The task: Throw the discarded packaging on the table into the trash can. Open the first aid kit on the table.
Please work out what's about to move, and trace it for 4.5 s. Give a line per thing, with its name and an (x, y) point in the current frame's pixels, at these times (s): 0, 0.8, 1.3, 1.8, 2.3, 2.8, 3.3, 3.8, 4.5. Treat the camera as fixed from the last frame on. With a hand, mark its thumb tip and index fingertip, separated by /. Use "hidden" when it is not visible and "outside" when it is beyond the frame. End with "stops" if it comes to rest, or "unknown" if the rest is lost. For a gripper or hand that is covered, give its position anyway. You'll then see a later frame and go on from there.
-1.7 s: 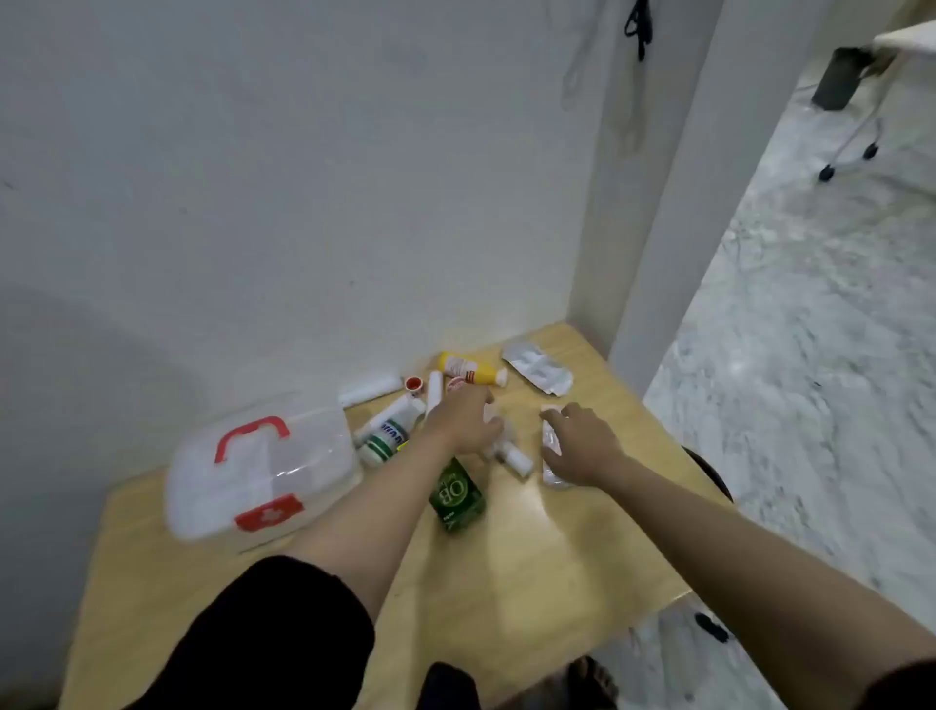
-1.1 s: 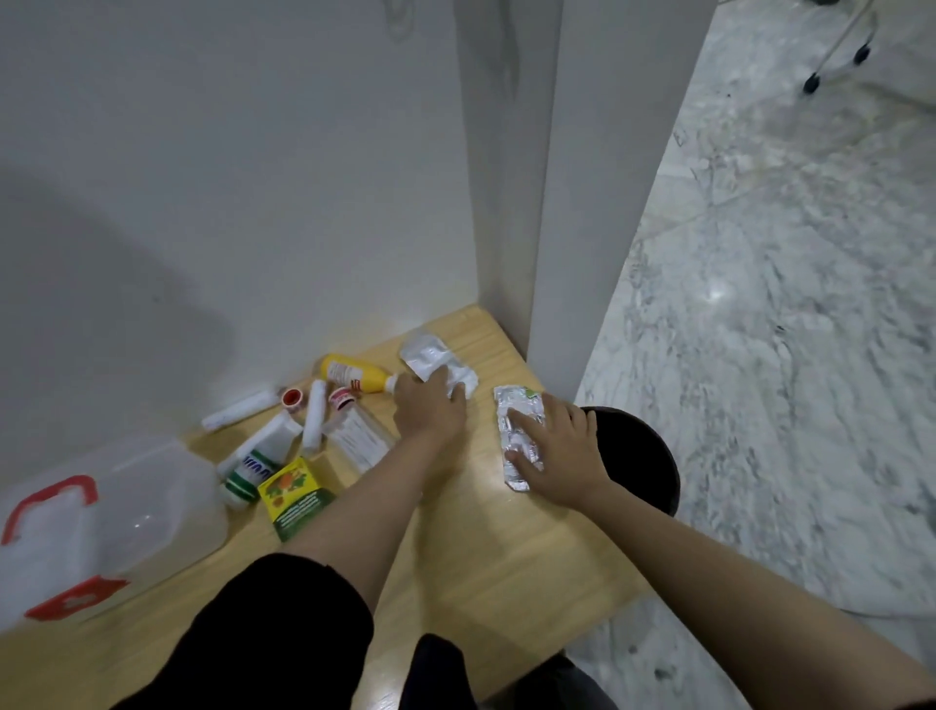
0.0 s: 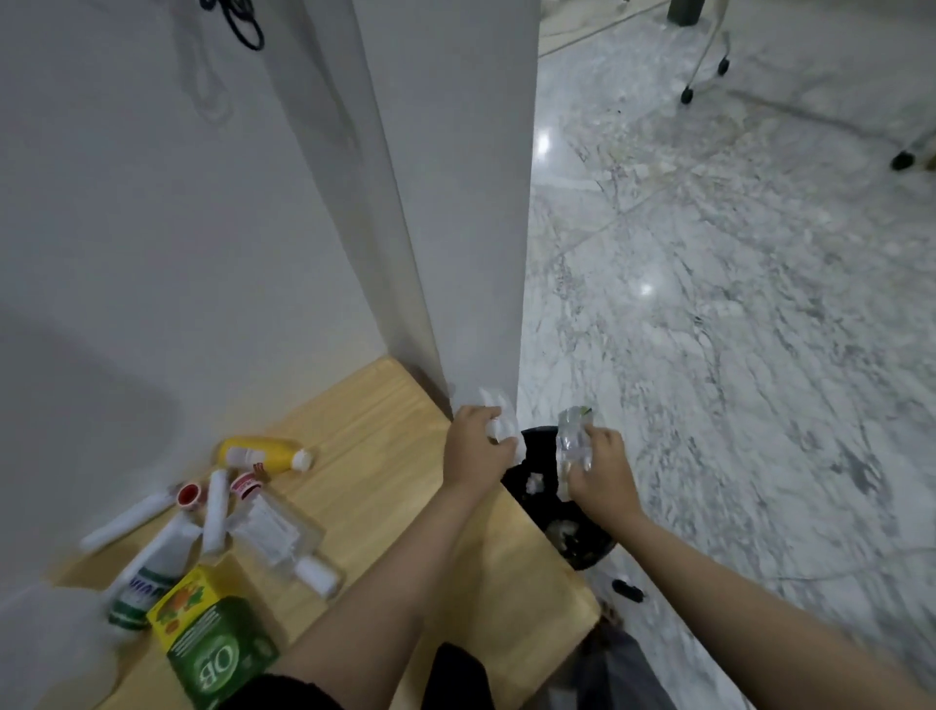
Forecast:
silver blister pack: (573, 447) (551, 508) (551, 508) hidden hidden hidden hidden hidden hidden
translucent first aid kit with red handle: (47, 651) (47, 651) (47, 651) (47, 651) (47, 651) (30, 648) (25, 651) (15, 655) (3, 709)
left hand: (514, 437)/(501, 410) (583, 451)/(568, 445) (536, 409)/(509, 385) (162, 669)/(129, 619) outside outside outside outside outside
right hand: (574, 458)/(571, 435) (622, 456)/(621, 447) (572, 427)/(569, 405) (267, 600)/(255, 555) outside outside outside outside outside

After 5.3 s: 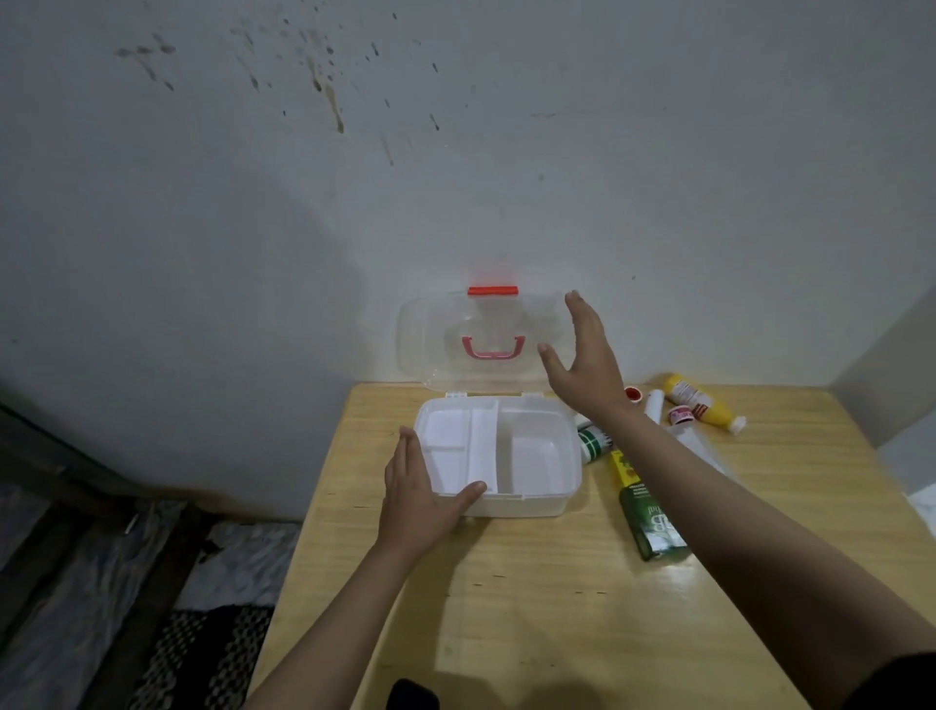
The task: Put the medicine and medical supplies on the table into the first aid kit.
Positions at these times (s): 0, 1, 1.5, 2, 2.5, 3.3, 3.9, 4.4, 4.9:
clear plastic pack of cotton swabs: (699, 448) (680, 446) (690, 456) (598, 414) (516, 457) (515, 461) (535, 466) (535, 466) hidden
green and yellow OB medicine box: (648, 507) (648, 507) (648, 507) (648, 507) (648, 507) (648, 507) (648, 507) (653, 501) (558, 437)
right hand: (542, 343)/(570, 297) (661, 455)/(678, 432) (675, 484)/(691, 447) (594, 446)/(603, 408) (512, 478)/(505, 440) (518, 465)/(523, 436) (559, 438)/(558, 420) (643, 560)/(657, 528) (583, 466)/(572, 433)

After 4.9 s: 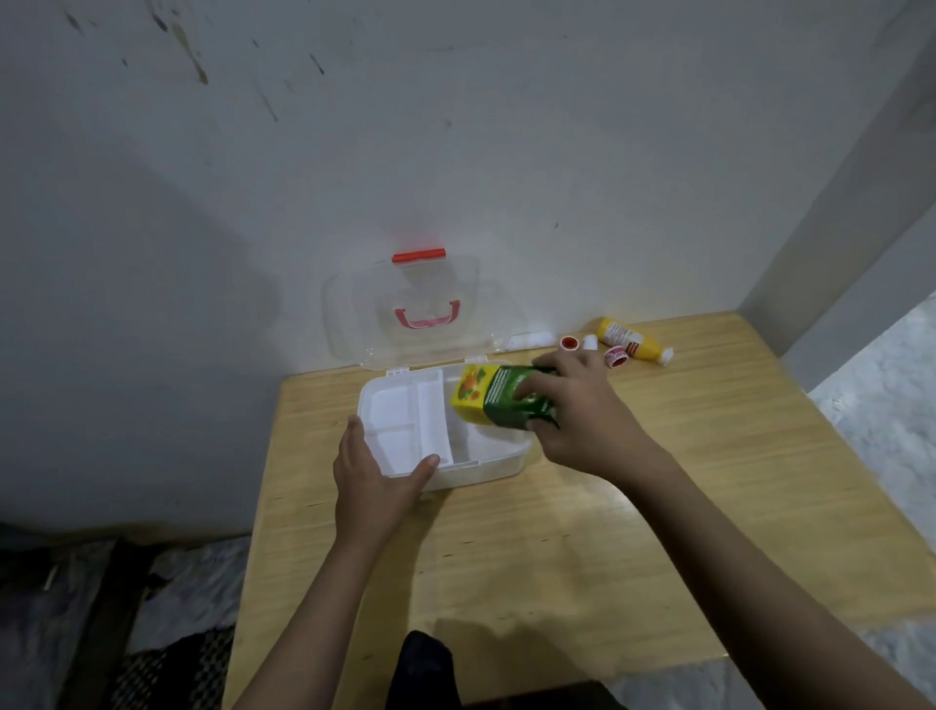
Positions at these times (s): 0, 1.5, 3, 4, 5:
green and yellow OB medicine box: (505, 395) (457, 403) stops
long white gauze roll: (589, 344) (589, 344) (422, 415) (429, 418) (429, 418)
short white bandage roll: (654, 467) (654, 467) (654, 467) (514, 420) (391, 461)
right hand: (532, 420)/(517, 389) (476, 416)/(464, 384) (435, 433)/(430, 434) (499, 429)/(508, 408) (604, 355)/(605, 338)

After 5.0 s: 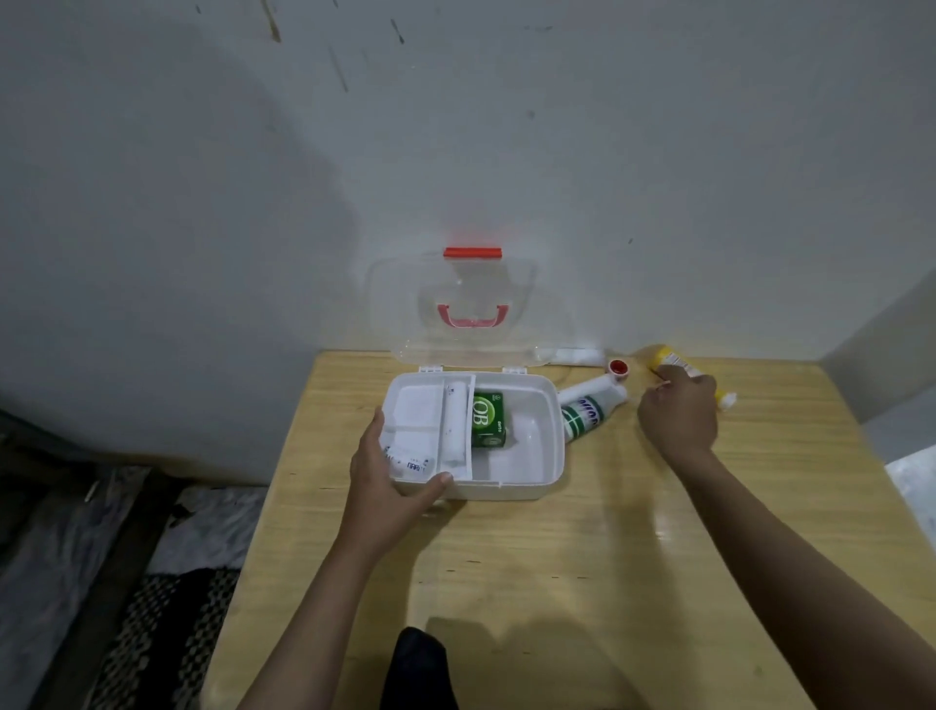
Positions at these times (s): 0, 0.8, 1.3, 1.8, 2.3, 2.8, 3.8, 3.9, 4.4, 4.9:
red and white tape roll: hidden (639, 382) (668, 392) (586, 386) (495, 399) (423, 410) stops
red and white tape roll: (619, 367) (619, 367) (642, 385) (551, 374) (406, 393) stops
long white gauze roll: (573, 356) (573, 356) (573, 356) (573, 356) (573, 356) (573, 356) (568, 366) (573, 367) (587, 372) (596, 369)
right hand: (657, 390)/(661, 371) (625, 390)/(618, 362) (645, 394)/(646, 385) (553, 388)/(556, 378) (407, 395)/(414, 397) (448, 386)/(452, 376) (570, 391)/(573, 382) (573, 390)/(575, 382) (597, 403)/(591, 372) (606, 400)/(599, 376)

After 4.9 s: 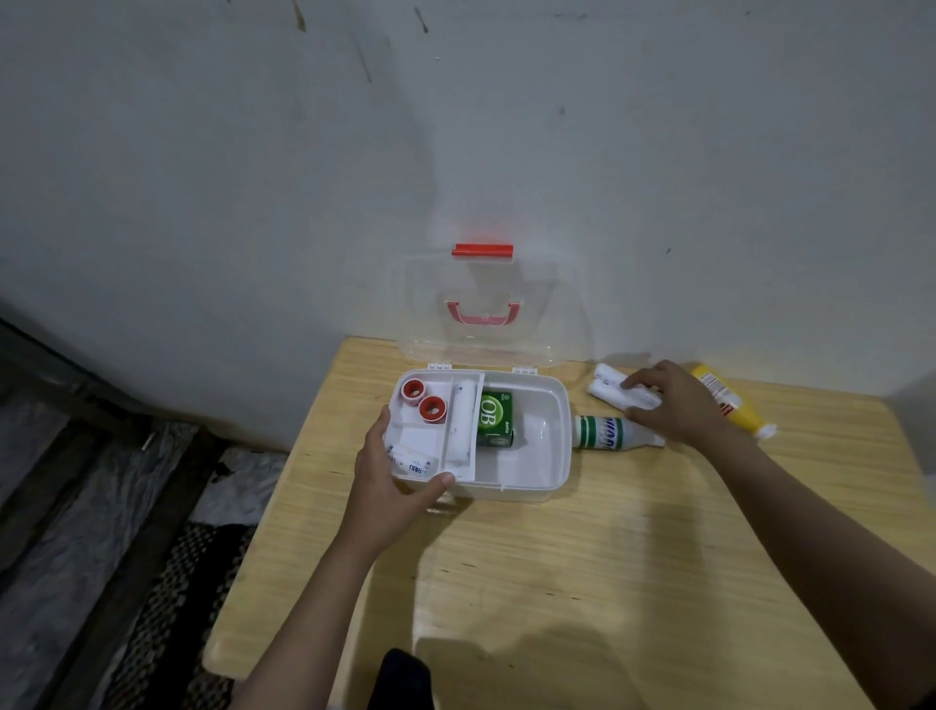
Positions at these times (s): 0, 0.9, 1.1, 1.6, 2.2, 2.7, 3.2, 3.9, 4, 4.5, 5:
long white gauze roll: (623, 382) (594, 368) (563, 389) (526, 396) (534, 395) (515, 407) stops
long white gauze roll: (616, 395) (587, 376) (557, 397) (530, 417) (539, 420) (539, 420) (536, 413) (536, 404) stops
yellow bottle with white cap: (730, 403) (730, 403) (730, 403) (730, 403) (730, 403) (730, 403) (730, 403) (720, 404) (721, 405) (701, 371) (536, 426)
right hand: (629, 416)/(625, 390) (599, 393)/(606, 365) (575, 410)/(582, 383) (536, 407)/(545, 364) (559, 393)/(557, 374) (547, 399)/(529, 366) (539, 402)/(534, 369) (735, 445)/(736, 412) (727, 440)/(736, 413) (733, 381)/(744, 366) (548, 415)/(550, 394)

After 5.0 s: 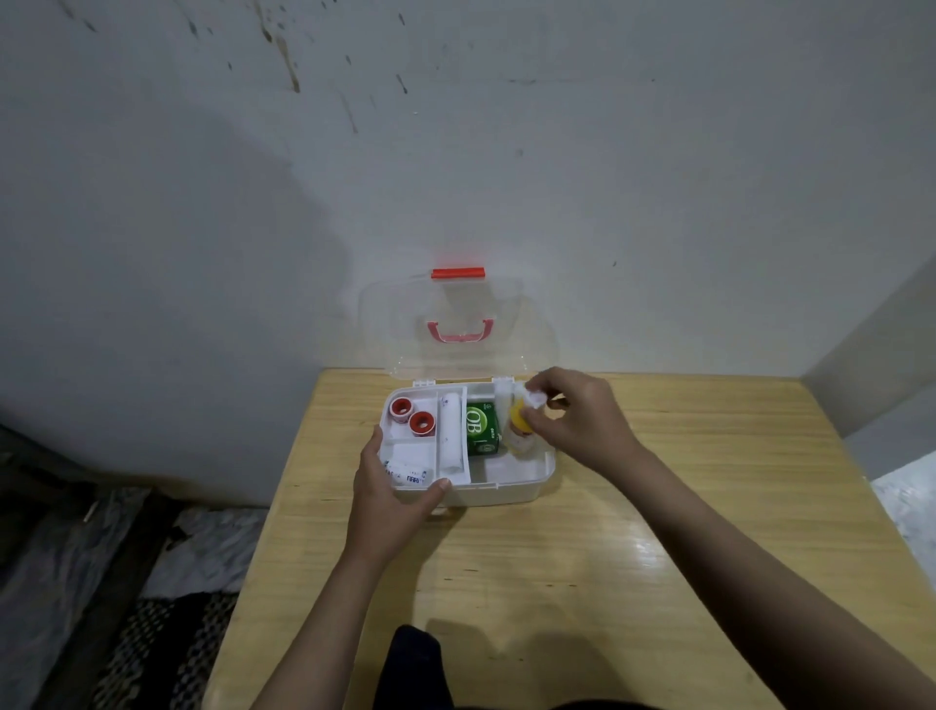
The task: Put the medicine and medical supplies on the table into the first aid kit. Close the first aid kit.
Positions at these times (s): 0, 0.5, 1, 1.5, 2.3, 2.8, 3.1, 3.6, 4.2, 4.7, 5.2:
translucent first aid kit with red handle: (467, 441) (467, 438) (467, 439) (466, 440) (461, 440) (465, 438) (466, 437) (464, 441) (461, 444) (463, 438) (474, 383)
white bottle with green label: (579, 434) (579, 434) (586, 424) (610, 400) (495, 461) stops
left hand: (450, 486)/(384, 430) (447, 485)/(382, 427) (446, 486)/(384, 428) (446, 486)/(383, 428) (448, 487)/(383, 428) (447, 487)/(384, 428) (450, 487)/(385, 428) (414, 454)/(365, 417) (417, 454)/(386, 413) (419, 445)/(390, 407) (437, 384)/(407, 350)
right hand: (531, 412)/(531, 393) (532, 414)/(539, 398) (599, 448)/(596, 416) (629, 391)/(639, 376) (489, 463)/(496, 446) (531, 319)/(562, 306) (552, 312)/(551, 302) (506, 432)/(523, 389) (471, 493)/(496, 406) (473, 485)/(497, 403) (485, 426)/(504, 351)

